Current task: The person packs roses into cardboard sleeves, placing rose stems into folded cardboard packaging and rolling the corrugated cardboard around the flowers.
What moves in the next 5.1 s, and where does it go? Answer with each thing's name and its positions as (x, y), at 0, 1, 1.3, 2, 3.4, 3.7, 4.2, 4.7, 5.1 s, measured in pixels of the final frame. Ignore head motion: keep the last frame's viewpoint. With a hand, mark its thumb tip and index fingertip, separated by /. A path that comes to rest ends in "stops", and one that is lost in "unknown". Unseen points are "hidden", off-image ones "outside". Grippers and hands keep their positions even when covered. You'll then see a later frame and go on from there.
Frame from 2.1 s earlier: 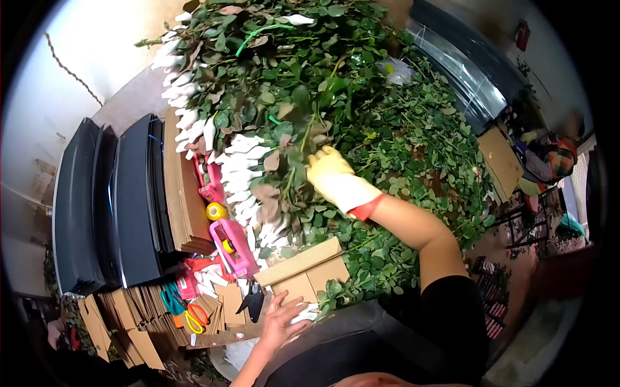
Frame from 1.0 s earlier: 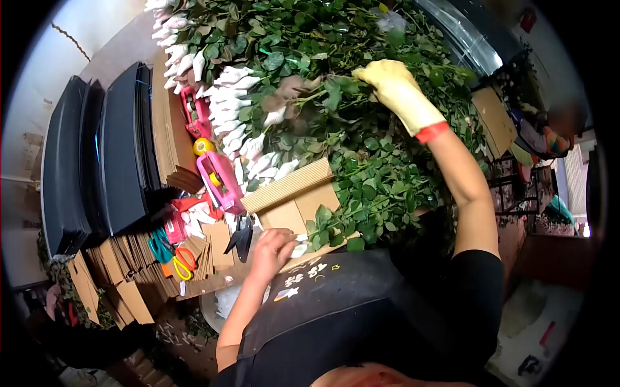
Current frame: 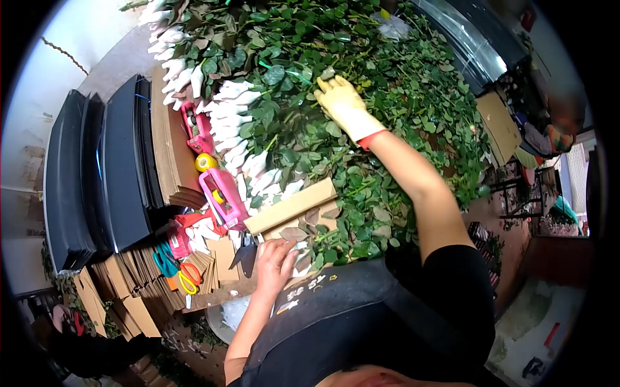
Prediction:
green plastic strap: (295, 74) (295, 74) (295, 74) (295, 74) (295, 74) (311, 107) (330, 35) (523, 168) hidden
leafy pink rose stem: hidden (331, 218) (328, 227) stops
bunch of white-capped roses: hidden hidden hidden (281, 126) (293, 134) (281, 134) (281, 134) (281, 134) (280, 119)
left hand: (295, 254)/(293, 243) (296, 253)/(271, 229) (296, 251)/(281, 228) stops
right hand: (323, 100)/(324, 95) (393, 195)/(388, 192) (382, 206)/(370, 194) (346, 176)/(346, 169) (341, 136)/(337, 133) (315, 112)/(330, 102) (392, 41)/(373, 37) (418, 75)/(414, 60) (305, 109)/(305, 108)

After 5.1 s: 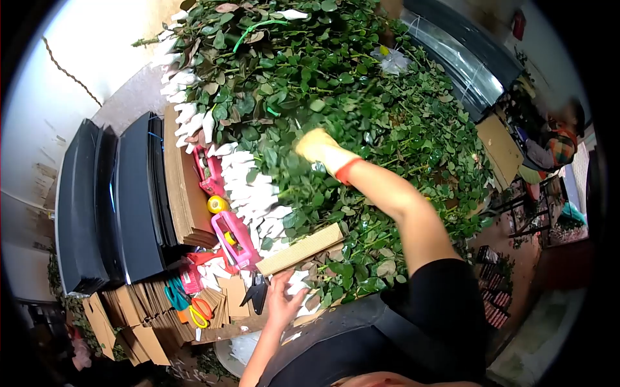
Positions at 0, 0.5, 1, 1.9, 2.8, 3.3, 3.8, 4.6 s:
leafy pink rose stem: hidden hidden hidden hidden (325, 270) (308, 271) (302, 266) (305, 265)
left hand: (306, 291)/(292, 272) (307, 290)/(293, 271) (307, 290)/(293, 271) (308, 292)/(293, 272) (305, 291)/(286, 271) (307, 288)/(285, 271) (289, 277)/(284, 282) (290, 276)/(281, 280)
right hand: (312, 154)/(312, 153) (316, 154)/(304, 139) (340, 208)/(329, 203) (277, 69)/(277, 58) (385, 244)/(379, 236) (313, 282)/(313, 266) (309, 268)/(318, 260) (314, 263)/(318, 259)

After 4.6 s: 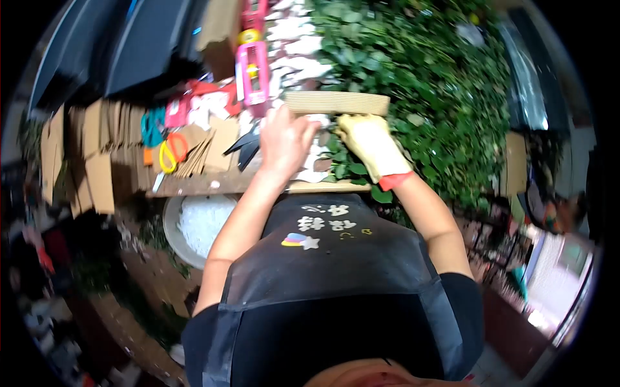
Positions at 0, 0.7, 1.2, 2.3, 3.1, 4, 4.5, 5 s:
leafy pink rose stem: (343, 145) (343, 145) (343, 145) (324, 134) (321, 134) (316, 134) stops
left hand: (318, 125)/(304, 126) (322, 115)/(305, 113) (258, 129)/(256, 138) (299, 133)/(296, 142) (285, 148)/(276, 154) (264, 142)/(266, 148) (304, 160)/(296, 169) (278, 169)/(269, 175)
right hand: (340, 129)/(345, 128) (339, 130)/(344, 127) (337, 133)/(347, 131) (339, 142)/(346, 127) (340, 138)/(344, 122) (333, 146)/(340, 144) (331, 163)/(339, 159) (334, 169)/(339, 161)

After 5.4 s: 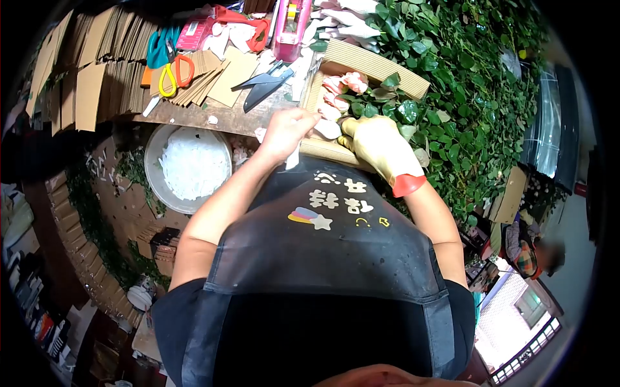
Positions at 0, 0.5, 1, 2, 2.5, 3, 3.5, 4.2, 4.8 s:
leafy pink rose stem: (374, 91) (374, 91) (374, 91) (374, 91) (374, 91) (374, 91) (374, 91) (346, 86) (349, 84)
left hand: (319, 116)/(311, 133) (277, 129)/(276, 100) (310, 130)/(320, 85) (331, 130)/(324, 90) (337, 116)/(329, 103) (333, 115)/(329, 101) (342, 104)/(331, 85) stops
right hand: (342, 138)/(352, 135) (348, 137)/(351, 137) (348, 139)/(346, 136) (356, 117)/(364, 115) (358, 112)/(360, 102) (355, 101)/(361, 101) (358, 112)/(362, 112) (351, 94)/(356, 91) (351, 99)/(359, 94)

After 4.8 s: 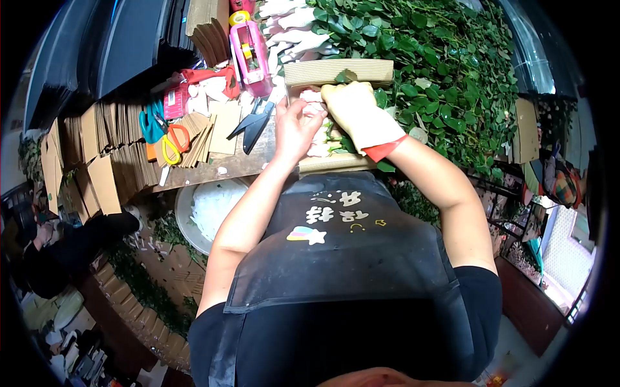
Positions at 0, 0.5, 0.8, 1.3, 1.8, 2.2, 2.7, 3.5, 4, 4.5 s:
corrugated cardboard sleeve: (338, 77) (338, 77) (338, 77) (338, 77) (338, 77) (338, 77) (338, 77) (338, 77) (338, 77) (351, 128)
small cardboard card: hidden hidden hidden hidden hidden hidden hidden (200, 126) (330, 125) (328, 120)
left hand: (324, 116)/(309, 107) (322, 113)/(308, 92) (326, 123)/(318, 89) (334, 111)/(316, 89) (330, 106)/(320, 89) (336, 109)/(321, 90) (291, 123)/(289, 111) (211, 131)/(209, 128) (289, 131)/(287, 119) (325, 150)/(321, 101)
right hand: (330, 108)/(335, 100) (329, 97)/(334, 96) (226, 146)/(231, 132) (253, 148)/(224, 126) (236, 145)/(211, 123) (221, 135)/(220, 128) (244, 84)/(238, 68) (379, 115)/(371, 96) (346, 112)/(348, 121) (377, 162)/(386, 179)

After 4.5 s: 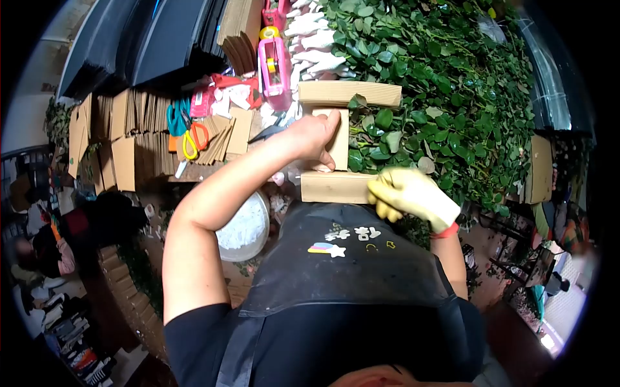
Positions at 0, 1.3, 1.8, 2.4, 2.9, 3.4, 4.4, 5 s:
black stapler: (266, 134) (266, 134) (266, 134) (294, 139) (297, 147) (291, 178) (287, 136) (281, 143)
corrugated cardboard sleeve: (349, 145) (347, 135) (339, 137) (332, 138) (332, 140) (326, 137) (329, 135) (337, 136)
left hand: (329, 167)/(332, 120) (334, 158)/(343, 144) (299, 153)/(296, 145) (283, 161)/(288, 137) (288, 175)/(289, 161) (275, 173)/(275, 163) (276, 108)/(278, 103) (297, 168)/(286, 150)
right hand: (372, 181)/(380, 200) (338, 97)/(337, 70) (347, 146)/(342, 135) (350, 153)/(336, 135) (351, 152)/(335, 134) (350, 150)/(333, 134) (347, 152)/(334, 133) (291, 209)/(305, 142)

